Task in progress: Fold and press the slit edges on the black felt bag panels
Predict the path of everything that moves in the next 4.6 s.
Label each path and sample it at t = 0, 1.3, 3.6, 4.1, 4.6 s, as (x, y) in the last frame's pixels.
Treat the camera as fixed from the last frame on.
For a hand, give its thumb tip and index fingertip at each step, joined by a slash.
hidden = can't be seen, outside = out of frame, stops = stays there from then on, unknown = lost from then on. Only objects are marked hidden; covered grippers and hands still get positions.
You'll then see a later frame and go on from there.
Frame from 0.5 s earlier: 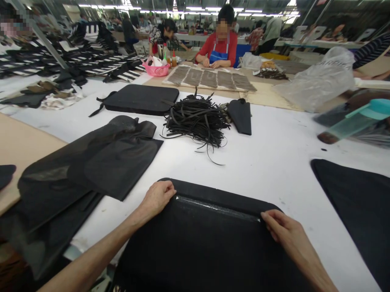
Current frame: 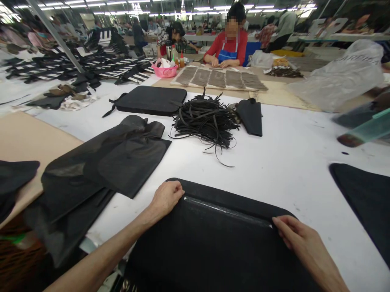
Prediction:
black felt panel with slit: (216, 246) (216, 246) (184, 190) (197, 191) (216, 230)
left hand: (182, 191)/(180, 196) (181, 201)/(192, 197) unknown

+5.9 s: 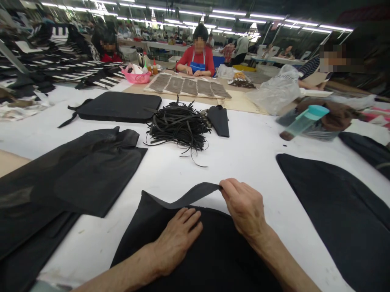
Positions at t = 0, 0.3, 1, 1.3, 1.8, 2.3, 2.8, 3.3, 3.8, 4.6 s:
left hand: (188, 239)/(205, 226) (214, 220)/(220, 211) (200, 218)/(202, 220) (166, 210)/(171, 213) (171, 209)/(177, 205) (191, 211)/(192, 216) (189, 218)/(191, 217) (189, 225)/(195, 220) (172, 221)/(184, 218) (157, 217)/(172, 212)
right hand: (224, 188)/(220, 191) (221, 188)/(223, 193) (227, 220)/(221, 219) (228, 221)/(222, 224) (203, 216)/(199, 219) (204, 214)/(200, 216) (206, 218)/(200, 215) (205, 224)/(199, 218) (233, 229)/(223, 221) (254, 235)/(242, 220)

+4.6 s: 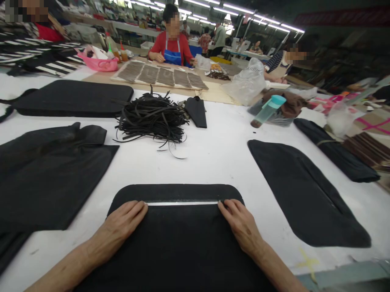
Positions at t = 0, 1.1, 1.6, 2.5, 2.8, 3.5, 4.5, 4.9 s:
black felt panel with slit: (177, 241) (178, 235) (177, 232) (173, 236) (175, 234) (178, 233) stops
left hand: (135, 216)/(152, 209) (143, 201)/(151, 202) (145, 203)/(148, 203) (146, 198)/(151, 197) (147, 196)/(149, 199) (146, 193)/(148, 198) (153, 201)/(155, 203) (154, 211)/(171, 195)
right hand: (230, 214)/(220, 204) (167, 204)/(162, 200) (161, 201)/(159, 203) (184, 197)/(181, 197) (196, 195)/(194, 198) (197, 191)/(197, 197) stops

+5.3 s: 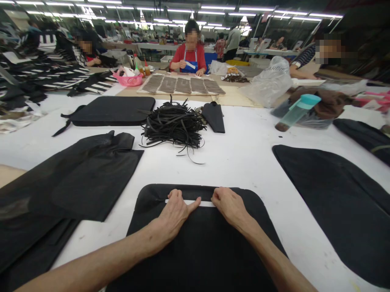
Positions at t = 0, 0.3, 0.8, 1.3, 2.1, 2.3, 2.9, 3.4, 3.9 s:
left hand: (179, 213)/(199, 202) (165, 208)/(179, 199) (149, 210)/(164, 199) (193, 218)/(203, 203) (195, 214)/(204, 204) (198, 216)/(208, 204) (206, 211)/(221, 201) (209, 212)/(230, 202) (201, 209)/(214, 199)
right hand: (217, 196)/(216, 202) (217, 196)/(217, 203) (216, 197)/(216, 203) (216, 197)/(215, 203) (232, 199)/(233, 204) (232, 199)/(233, 203) (240, 201)/(238, 201) (244, 198)/(243, 199) (235, 200)/(242, 203)

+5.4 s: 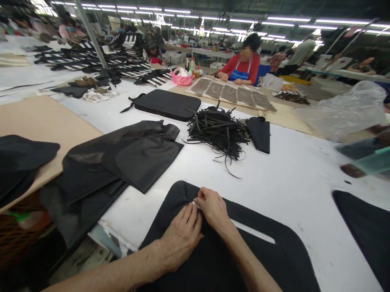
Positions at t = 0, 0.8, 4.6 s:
black felt panel with slit: (222, 247) (230, 258) hidden
black felt panel with glue streak: (141, 154) (141, 154) (165, 176)
left hand: (203, 234)/(202, 214) (201, 232)/(204, 220) (185, 213)/(184, 206)
right hand: (199, 200)/(200, 202) (215, 202)/(216, 202) (176, 198)/(174, 184)

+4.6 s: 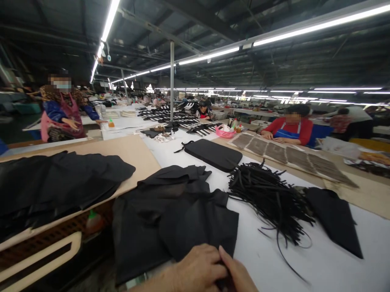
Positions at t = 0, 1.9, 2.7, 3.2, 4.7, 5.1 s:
black felt panel with glue streak: (198, 227) outside outside outside outside outside
left hand: (223, 290)/(222, 278) outside outside (230, 233)/(234, 234) outside outside

